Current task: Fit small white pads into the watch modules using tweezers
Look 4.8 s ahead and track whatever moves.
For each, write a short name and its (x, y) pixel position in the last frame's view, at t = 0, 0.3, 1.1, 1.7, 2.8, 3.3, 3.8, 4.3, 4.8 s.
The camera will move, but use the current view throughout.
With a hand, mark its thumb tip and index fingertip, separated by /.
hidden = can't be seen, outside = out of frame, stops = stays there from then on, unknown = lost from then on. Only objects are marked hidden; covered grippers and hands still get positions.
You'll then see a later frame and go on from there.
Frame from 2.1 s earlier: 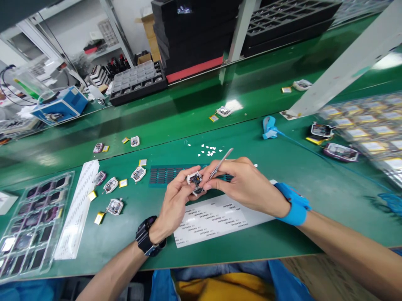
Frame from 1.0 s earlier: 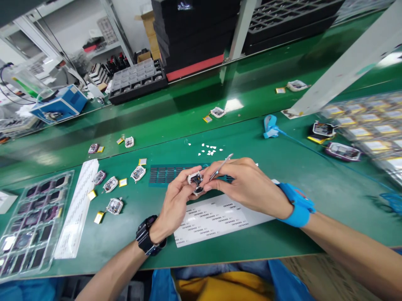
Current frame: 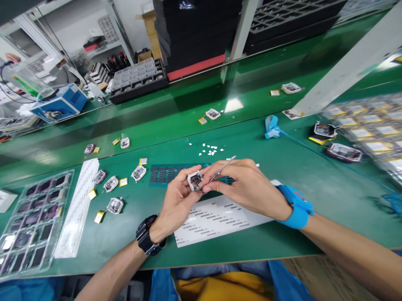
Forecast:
metal tweezers: (219, 171) (227, 165) (239, 162) (238, 185) (253, 187) (255, 187) (233, 138) (229, 145) (236, 138)
white watch module with battery: (195, 181) (195, 180) (193, 180) (203, 189) (197, 189) (194, 188) (125, 132) (123, 135) (123, 135)
white watch module with battery: (125, 143) (125, 143) (125, 143) (125, 143) (125, 143) (125, 143) (125, 143) (98, 147) hidden
white printed adhesive sheet: (227, 216) (227, 216) (227, 216) (227, 216) (237, 216) stops
left hand: (205, 187)/(202, 168) (204, 191)/(199, 166) (205, 186)/(197, 167) (215, 200)/(206, 178) (209, 199)/(193, 178) (202, 183)/(189, 173) (141, 130)/(131, 121) (106, 141)/(99, 139) (170, 160)/(166, 151)
right hand: (202, 179)/(205, 190) (205, 180)/(204, 181) (211, 179)/(215, 176) (218, 197)/(223, 197) (215, 187)/(228, 188) (218, 182)/(229, 185) (206, 146)/(214, 148) (207, 153)/(211, 158) (219, 143)/(213, 154)

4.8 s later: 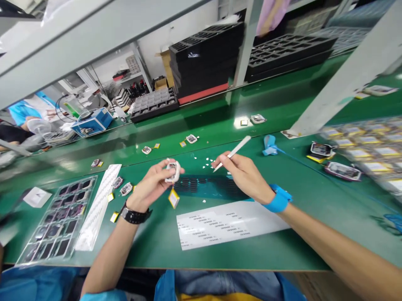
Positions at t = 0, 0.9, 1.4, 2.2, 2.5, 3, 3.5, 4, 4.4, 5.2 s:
metal tweezers: (232, 154) (210, 209) (215, 184) hidden hidden (216, 202) (213, 201) (210, 201) (211, 207) (211, 188)
white watch module with battery: (172, 171) (193, 196) (192, 194) (189, 189) (190, 188) (192, 188) (191, 188) (191, 190) stops
left hand: (176, 169)/(174, 162) (207, 195)/(202, 196) (203, 194)/(198, 191) (200, 190)/(195, 187) (198, 184)/(198, 184) (199, 185)/(197, 185) (200, 187)/(198, 185) (198, 186)/(198, 188) stops
right hand: (217, 157)/(214, 166) (203, 191)/(199, 196) (202, 186)/(200, 187) (208, 168)/(206, 171) (212, 169)/(204, 172) (207, 185)/(198, 188) (201, 186)/(195, 189) (201, 186)/(194, 191) (200, 189)/(194, 193) (200, 188)/(197, 190)

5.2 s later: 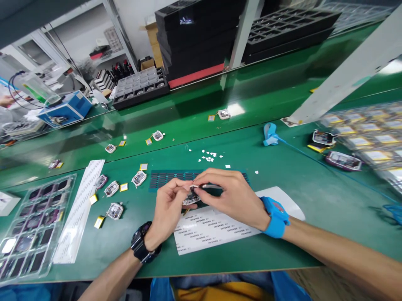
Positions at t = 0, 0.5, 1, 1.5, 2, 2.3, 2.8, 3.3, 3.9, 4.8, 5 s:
metal tweezers: (209, 186) (217, 194) (235, 193) (233, 189) (230, 185) (247, 191) (236, 197) (243, 189) (216, 165) (213, 170) (217, 163)
white watch module with battery: (190, 195) (192, 189) (186, 182) (199, 198) (198, 197) (193, 194) (194, 196) (191, 193) (177, 174) (180, 177) (180, 176)
white printed adhesive sheet: (235, 222) (235, 222) (235, 222) (235, 222) (235, 222) (237, 223) (237, 225) (237, 225) (233, 222) (237, 212) (240, 210)
left hand: (192, 186)/(194, 188) (196, 191)/(195, 174) (191, 180)/(185, 178) (202, 197)/(202, 195) (204, 196)/(200, 186) (195, 191)/(188, 178) (191, 193)/(192, 181) (197, 194)/(188, 179) (183, 174)/(176, 165) (186, 175)/(178, 168) (187, 175)/(179, 168)
right hand: (197, 188)/(193, 190) (202, 180)/(198, 185) (213, 206)/(218, 204) (217, 205)/(223, 204) (220, 197)/(226, 194) (216, 194)/(226, 194) (208, 197)/(218, 198) (213, 190)/(222, 189) (202, 173)/(204, 175) (201, 175)/(204, 181) (201, 172)/(205, 173)

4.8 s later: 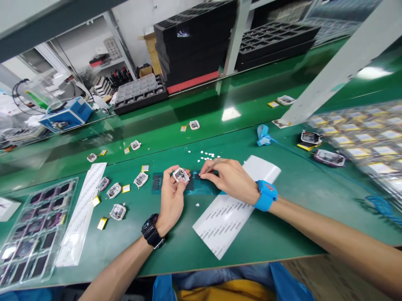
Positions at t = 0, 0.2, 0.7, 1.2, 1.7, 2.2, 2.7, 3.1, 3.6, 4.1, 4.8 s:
metal tweezers: (212, 170) (216, 162) (214, 168) (222, 169) (220, 172) (219, 172) (220, 172) (225, 171) (227, 178) (233, 186) (228, 160)
white watch module with battery: (181, 176) (182, 175) (181, 175) (198, 184) (200, 184) (200, 184) (199, 183) (198, 183) (197, 182) (194, 181) (134, 143)
left hand: (187, 175)/(179, 168) (188, 175)/(180, 169) (185, 173)/(177, 166) (199, 184)/(199, 173) (199, 188)/(201, 174) (199, 188)/(201, 175) (205, 191)/(199, 174) (206, 193)/(198, 175) (202, 194)/(197, 174) (197, 191)/(195, 173) (131, 139)/(126, 136)
right hand: (201, 174)/(204, 180) (201, 171)/(205, 173) (204, 177)/(210, 175) (204, 181)/(209, 180) (204, 183)/(206, 186) (203, 181)/(205, 186) (203, 184)/(206, 184) (206, 186)/(210, 183) (209, 188)/(209, 189) (204, 191)/(208, 195) (206, 169)/(207, 171)

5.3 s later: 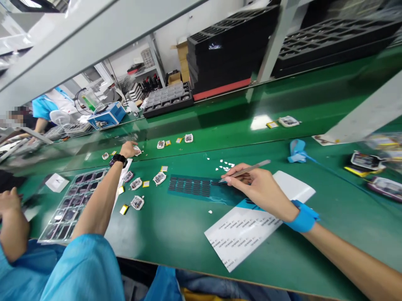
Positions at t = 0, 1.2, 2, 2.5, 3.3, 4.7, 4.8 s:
metal tweezers: (245, 171) (222, 215) (233, 191) (229, 211) stops
white watch module with battery: (136, 150) (210, 197) (206, 192) (211, 198) (209, 194) (211, 200) (211, 200)
left hand: (142, 138)/(140, 137) (212, 194)/(218, 193) (211, 189)/(209, 187) (217, 194)/(216, 192) (214, 192)/(214, 189) (210, 192)/(215, 194) (214, 195)/(217, 193)
right hand: (223, 176)/(225, 180) (223, 192)/(215, 197) (228, 176)/(218, 176) (227, 188)/(217, 190) (218, 189)/(212, 192) (219, 194)/(215, 200) (219, 194)/(216, 202)

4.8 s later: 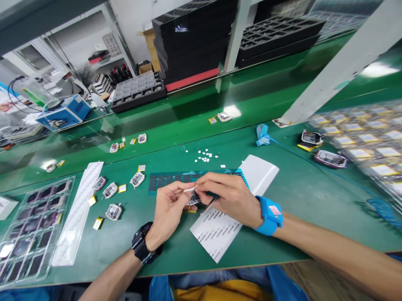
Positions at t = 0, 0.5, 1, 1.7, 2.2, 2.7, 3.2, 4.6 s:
metal tweezers: (212, 201) (249, 186) (231, 191) (217, 182) (215, 179) (236, 190) (232, 202) (218, 159)
white watch module with battery: (192, 196) (171, 176) (180, 184) (179, 184) (179, 183) (183, 189) (181, 193) (176, 175)
white printed adhesive sheet: (235, 207) (234, 210) (225, 207) (218, 207) stops
left hand: (194, 190)/(197, 187) (174, 175)/(170, 173) (184, 179)/(182, 183) (182, 177)/(177, 181) (181, 178)/(177, 182) (184, 185)/(179, 175) (180, 186)/(175, 180) (183, 174)/(175, 168)
right hand: (199, 188)/(196, 197) (241, 167)/(231, 198) (210, 194)/(209, 195) (201, 194)/(205, 194) (200, 193)/(206, 190) (203, 191)/(214, 190) (199, 196)/(211, 199) (203, 168)/(208, 169)

